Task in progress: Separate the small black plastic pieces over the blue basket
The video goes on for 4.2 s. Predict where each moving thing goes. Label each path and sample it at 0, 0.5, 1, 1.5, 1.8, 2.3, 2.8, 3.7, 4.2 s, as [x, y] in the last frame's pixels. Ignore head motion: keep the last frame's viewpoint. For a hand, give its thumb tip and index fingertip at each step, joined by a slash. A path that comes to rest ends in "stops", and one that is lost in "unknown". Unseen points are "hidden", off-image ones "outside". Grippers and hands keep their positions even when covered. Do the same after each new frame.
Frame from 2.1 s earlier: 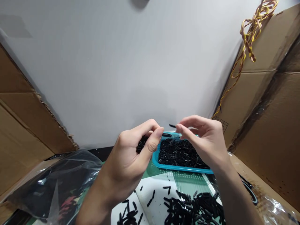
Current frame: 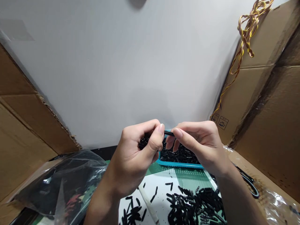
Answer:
handful of small black plastic pieces: [144, 141] [144, 143] [148, 143] [143, 140] [145, 138] [146, 134] [145, 135] [142, 136] [147, 138]
small black plastic piece: [169, 133] [173, 126] hidden hidden hidden hidden hidden hidden hidden
small black plastic piece: hidden hidden [154, 134] [160, 129] [166, 127] [167, 127] [167, 131] [165, 134] [169, 135]
left hand: [165, 126]/[158, 154] [155, 114]/[150, 138] [158, 112]/[158, 133] [156, 112]/[158, 129] [166, 117]/[164, 138] [169, 119]/[161, 140] [166, 119]/[159, 141] [165, 122]/[162, 144] [169, 124]/[164, 146]
right hand: [170, 135]/[167, 150] [174, 130]/[176, 136] [154, 142]/[156, 139] [168, 134]/[166, 133] [172, 132]/[171, 129] [169, 135]/[169, 131] [171, 135]/[169, 138] [165, 146]/[164, 157] [172, 144]/[191, 159]

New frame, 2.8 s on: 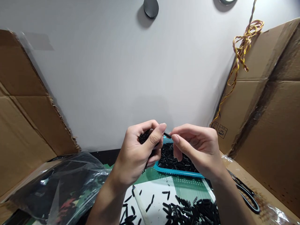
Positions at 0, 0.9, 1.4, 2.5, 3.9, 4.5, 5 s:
handful of small black plastic pieces: [146, 138] [144, 139] [148, 141] [148, 140] [147, 139] [152, 139] [151, 139]
left hand: [167, 124]/[159, 145] [166, 127]/[161, 147] [170, 129]/[164, 149] [168, 128]/[165, 149] [165, 123]/[167, 142] [163, 120]/[165, 128] [170, 120]/[170, 135]
right hand: [170, 140]/[169, 142] [164, 149]/[163, 160] [171, 148]/[189, 164] [169, 151]/[174, 164] [174, 137]/[175, 143] [163, 144]/[157, 140] [177, 133]/[175, 136]

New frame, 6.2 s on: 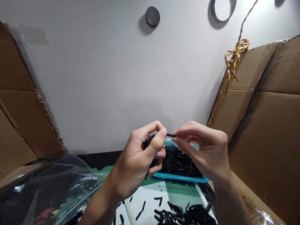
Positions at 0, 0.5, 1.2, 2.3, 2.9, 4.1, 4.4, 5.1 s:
handful of small black plastic pieces: [149, 144] [149, 143] [151, 151] [148, 147] [146, 140] [151, 148] [151, 150] [149, 147]
small black plastic piece: hidden hidden hidden hidden hidden hidden [157, 141] [166, 132]
left hand: [169, 130]/[165, 145] [171, 128]/[163, 146] [165, 121]/[164, 125] [169, 124]/[163, 140] [168, 123]/[158, 139] [160, 120]/[162, 129] [164, 121]/[163, 132] [167, 125]/[165, 139]
right hand: [173, 139]/[172, 138] [175, 136]/[173, 139] [168, 136]/[161, 133] [172, 136]/[171, 137] [169, 136]/[167, 136] [165, 138]/[162, 138] [161, 142]/[159, 143] [166, 131]/[170, 134]

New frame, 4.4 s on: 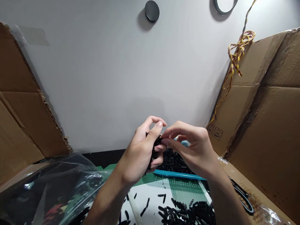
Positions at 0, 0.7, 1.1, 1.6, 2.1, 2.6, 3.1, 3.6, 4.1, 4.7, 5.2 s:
handful of small black plastic pieces: [153, 148] [151, 144] [151, 139] [135, 136] [121, 135] [137, 136] [155, 138] [154, 135] [158, 135] [141, 132] [140, 132]
small black plastic piece: [159, 138] [168, 129] [171, 127] [154, 120] [139, 118] [154, 127] [171, 128] [171, 126] [172, 129] [158, 123] [158, 123]
small black plastic piece: hidden hidden hidden hidden [145, 216] [163, 147] [169, 138] [171, 133] [173, 132] [159, 127] [159, 127]
left hand: [165, 118]/[165, 129] [168, 122]/[167, 136] [174, 124]/[167, 136] [153, 115]/[151, 130] [142, 115]/[138, 132] [154, 125]/[152, 140] [170, 127]/[169, 142] [172, 124]/[169, 136] [171, 126]/[170, 138] [156, 119]/[156, 137] [157, 120]/[156, 138]
right hand: [163, 140]/[161, 141] [168, 128]/[173, 131] [170, 126]/[175, 130] [146, 199]/[144, 200] [153, 214]/[150, 222] [165, 153]/[165, 158] [171, 140]/[170, 147] [178, 138]/[176, 139] [178, 136]/[176, 139] [187, 214]/[182, 216] [180, 187]/[179, 193]

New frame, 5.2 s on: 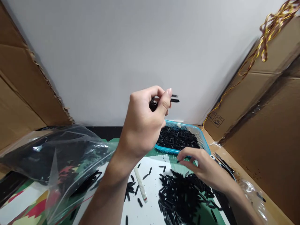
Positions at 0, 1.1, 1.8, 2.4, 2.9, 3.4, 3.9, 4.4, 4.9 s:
handful of small black plastic pieces: [154, 104] [168, 111] [169, 111] [169, 112] [169, 113] [167, 113] stops
small black plastic piece: [174, 96] [193, 99] [196, 101] [195, 101] [200, 97] [199, 100] hidden hidden hidden
small black plastic piece: [175, 101] [190, 106] [190, 108] [189, 108] [189, 109] [188, 109] [183, 108] [183, 111] [183, 111]
small black plastic piece: hidden hidden hidden hidden [190, 103] [188, 103] [184, 102] [185, 105] [184, 105]
left hand: [174, 92]/[171, 111] [190, 98]/[187, 115] [190, 100]/[186, 118] [187, 103]/[186, 117] [186, 103]/[185, 119] [187, 102]/[181, 118] [185, 98]/[173, 117] [184, 101]/[172, 121] [183, 101]/[172, 120]
right hand: [180, 160]/[178, 164] [197, 104]/[201, 98] [199, 108]/[203, 102] [198, 102]/[202, 101] [201, 100]/[204, 101] [203, 101]/[204, 104] [190, 107]/[185, 102] [186, 108]/[186, 106] [185, 109]/[184, 106]

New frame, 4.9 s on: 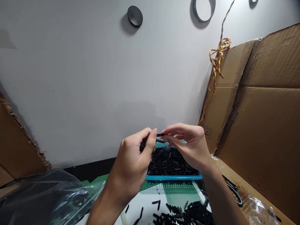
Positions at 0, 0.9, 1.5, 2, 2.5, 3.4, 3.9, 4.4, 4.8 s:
handful of small black plastic pieces: [143, 146] [143, 146] [145, 145] [145, 145] [141, 142] [143, 146] [142, 146] [133, 143] [124, 143]
small black plastic piece: [160, 141] [161, 141] [162, 140] [161, 140] [157, 138] [162, 135] [162, 135] [153, 131] [144, 128]
left hand: [158, 131]/[150, 152] [158, 131]/[151, 153] [159, 132]/[153, 151] [159, 132]/[151, 152] [154, 128]/[149, 148] [161, 130]/[157, 151] [161, 131]/[158, 150] [151, 126]/[150, 144] [141, 126]/[141, 141]
right hand: [162, 138]/[160, 135] [162, 138]/[161, 135] [165, 138]/[163, 133] [166, 136]/[164, 135] [163, 138]/[160, 130] [166, 136]/[164, 135] [164, 138]/[163, 139] [154, 151]/[150, 156] [126, 215]/[124, 211]

